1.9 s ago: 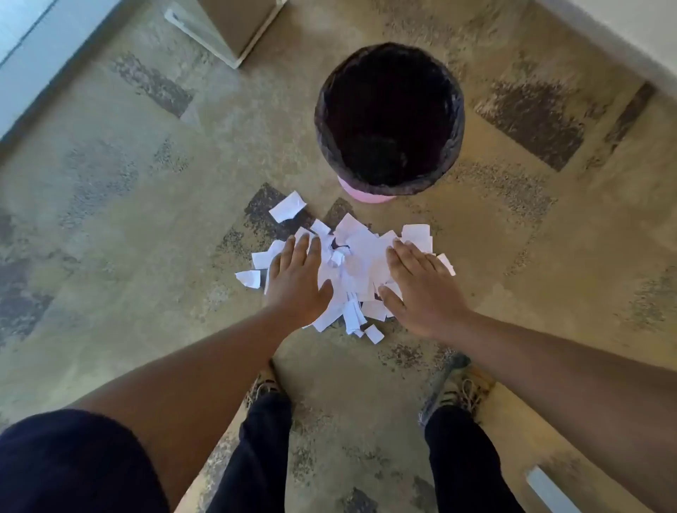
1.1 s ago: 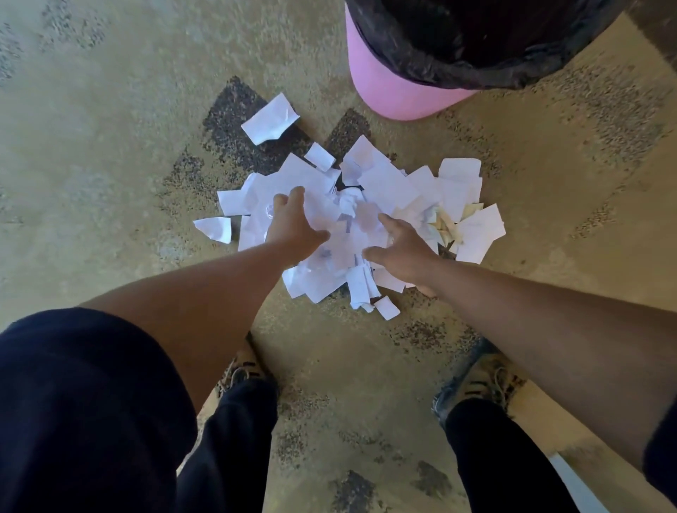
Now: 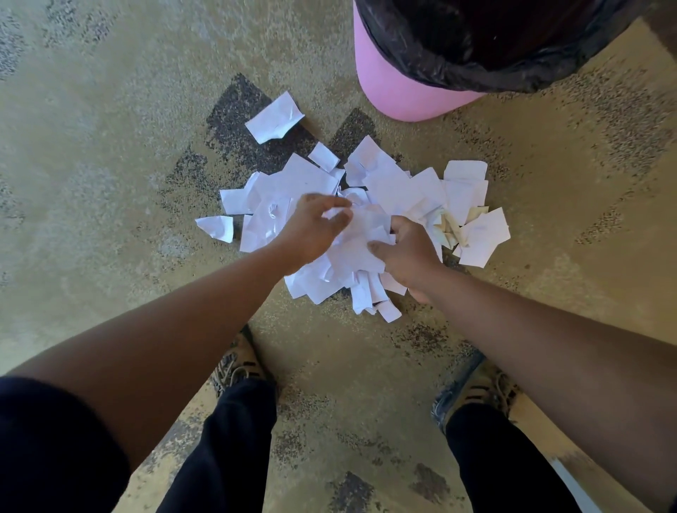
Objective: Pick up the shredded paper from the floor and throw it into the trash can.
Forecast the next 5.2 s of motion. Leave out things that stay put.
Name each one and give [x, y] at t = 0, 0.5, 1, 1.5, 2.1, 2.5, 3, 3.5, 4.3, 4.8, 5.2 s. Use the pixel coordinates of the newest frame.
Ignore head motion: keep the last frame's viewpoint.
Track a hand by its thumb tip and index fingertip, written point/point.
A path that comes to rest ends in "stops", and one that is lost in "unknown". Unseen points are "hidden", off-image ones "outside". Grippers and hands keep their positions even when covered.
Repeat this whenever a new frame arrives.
bunch of white paper scraps: [362, 237] [397, 242] [396, 204] outside [451, 23] stops
bunch of crumpled white paper scraps: hidden hidden hidden hidden hidden [366, 225] [367, 223] [360, 220] [510, 79] outside [441, 40]
left hand: [349, 209]/[352, 205] [341, 202]/[354, 199] [369, 214]/[372, 205] outside [419, 49]/[431, 29] [353, 243]/[342, 208] [357, 224]/[357, 198] [346, 221]/[356, 197] [445, 2]/outside outside outside
right hand: [373, 242]/[374, 230] [415, 251]/[414, 249] [402, 210]/[396, 194] outside [478, 95]/[459, 86] [387, 244]/[403, 206] [368, 243]/[377, 219] [361, 238]/[365, 203] [508, 39]/[514, 8] [516, 12]/outside [507, 22]/outside

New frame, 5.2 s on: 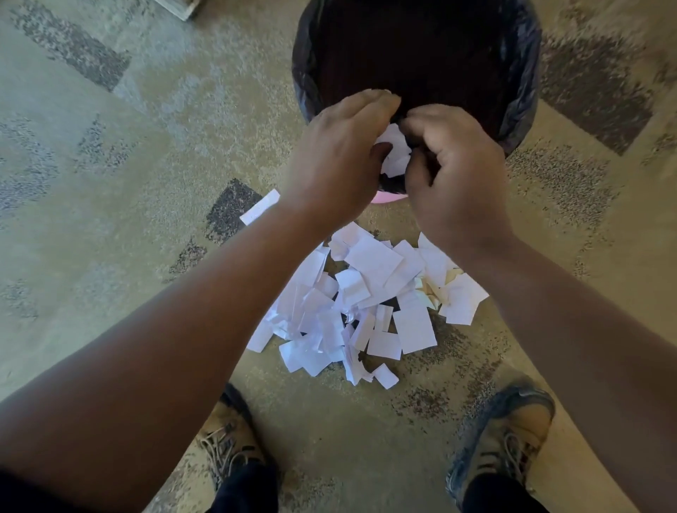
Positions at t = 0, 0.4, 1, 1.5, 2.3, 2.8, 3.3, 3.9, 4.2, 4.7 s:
stack of white and yellowish paper scraps: hidden hidden [410, 312] [374, 309] [402, 311] [375, 308] [371, 318] [372, 314] [374, 312] [370, 307]
left hand: [374, 139]/[385, 111] [344, 306]/[345, 279] [322, 303]/[337, 296] [369, 295]/[368, 296] [342, 278]/[339, 274] [362, 309]/[365, 305] [358, 311]/[354, 304] [301, 297]/[281, 282] [284, 298]/[276, 310] [264, 301]/[271, 306]
right hand: [426, 153]/[407, 134] [414, 288]/[416, 266] [413, 314]/[407, 307] [371, 286]/[364, 285] [393, 310]/[396, 292] [376, 314]/[373, 297] [368, 312]/[364, 302] [367, 314]/[369, 304] [371, 311]/[373, 301] [372, 304]/[367, 294]

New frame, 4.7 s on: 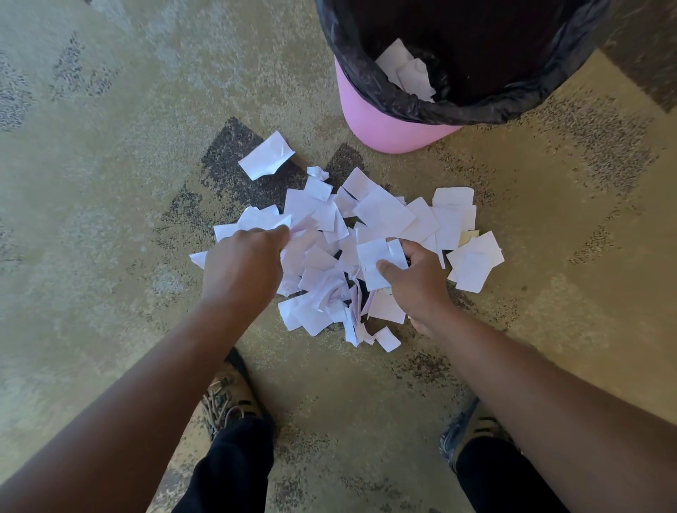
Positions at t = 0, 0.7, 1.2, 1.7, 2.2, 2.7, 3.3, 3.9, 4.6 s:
stack of white and yellowish paper scraps: [380, 262] [353, 272] [355, 272] [359, 263] [362, 266] [360, 264] [380, 186] outside [410, 67]
left hand: [263, 251]/[272, 256] [340, 263]/[339, 258] [315, 233]/[306, 237] [287, 228]/[275, 212] [286, 221]/[286, 218] [268, 208]/[270, 210] [347, 152]/[356, 136] outside [331, 204]/[349, 205]
right hand: [381, 260]/[378, 247] [368, 263]/[362, 249] [358, 277]/[357, 262] [364, 266]/[364, 252] [368, 269]/[368, 254] [367, 268]/[366, 252] [382, 210]/[388, 168] outside [410, 217]/[394, 220]

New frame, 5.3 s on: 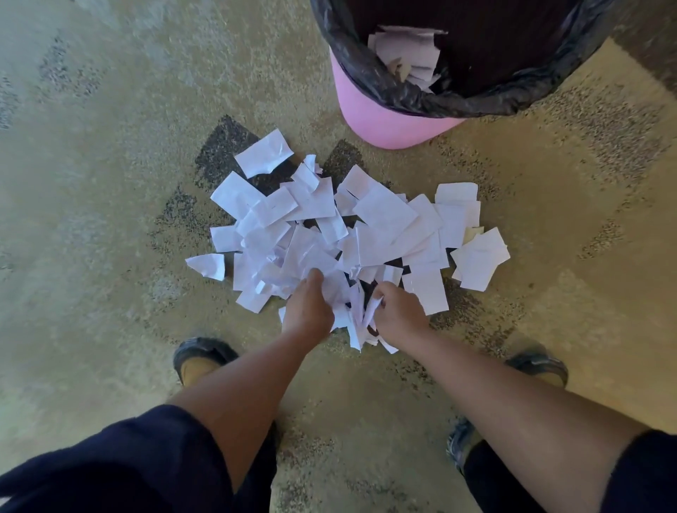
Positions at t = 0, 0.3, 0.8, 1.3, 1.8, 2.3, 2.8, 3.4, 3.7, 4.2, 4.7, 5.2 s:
bunch of white paper scraps: [358, 313] [353, 311] [365, 311] [375, 309] [376, 264] [467, 58] [420, 48] [418, 55] stops
bunch of white paper scraps: hidden hidden hidden hidden hidden hidden hidden [328, 258] [328, 258] [294, 264] [299, 265] [339, 275]
left hand: [315, 305]/[320, 289] [342, 311]/[342, 312] [363, 302]/[367, 302] [346, 290]/[352, 285] [359, 278]/[341, 274] [405, 30]/[412, 35] [404, 33]/[421, 8] [329, 260]/[329, 243] [307, 290]/[285, 245] [304, 271]/[295, 243] [298, 262]/[298, 263] [290, 313]/[290, 275]
right hand: [386, 307]/[377, 302] [367, 311]/[369, 312] [356, 298]/[363, 301] [382, 292]/[377, 298] [390, 256]/[398, 237] [507, 62]/[531, 45] [477, 71]/[493, 1] [386, 265]/[381, 243] [361, 299]/[355, 258] [357, 289]/[364, 254] [322, 277]/[339, 240] [354, 270]/[363, 269]

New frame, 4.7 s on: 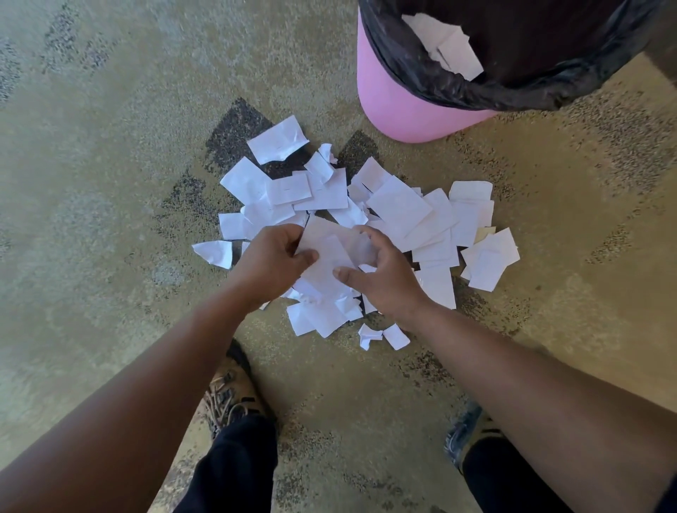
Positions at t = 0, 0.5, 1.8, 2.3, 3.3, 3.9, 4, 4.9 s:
bunch of white paper scraps: [331, 254] [360, 267] [383, 225] outside [456, 52] stops
left hand: [312, 252]/[312, 254] [297, 305]/[299, 266] [352, 243]/[344, 238] [469, 15]/[459, 12] [431, 89]/[431, 87] [334, 301]/[324, 255] [335, 306]/[327, 263] [329, 312]/[328, 303]
right hand: [336, 269]/[353, 233] [367, 264]/[376, 264] [404, 240]/[405, 227] [582, 78]/[579, 50] [482, 129]/[455, 113] [372, 308]/[383, 270] [365, 317]/[377, 278] [360, 314]/[381, 292]

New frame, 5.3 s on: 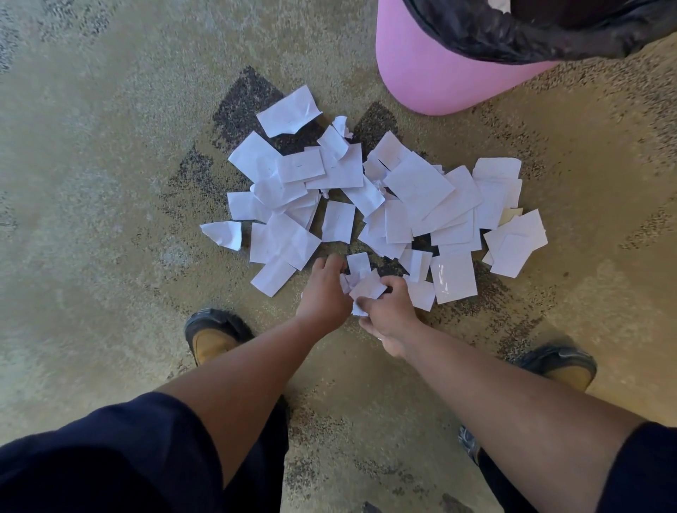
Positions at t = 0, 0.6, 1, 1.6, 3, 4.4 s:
bunch of small white paper scraps: [363, 290] [358, 301] [344, 303] [335, 315] [340, 302] outside
left hand: [341, 296]/[345, 276] [367, 286]/[366, 288] [342, 291]/[342, 291] [332, 336]/[319, 330] [333, 308]/[331, 301] outside
right hand: [355, 300]/[374, 280] [355, 296]/[357, 287] [366, 301]/[369, 286] [356, 312]/[369, 289] [354, 313]/[353, 289] outside

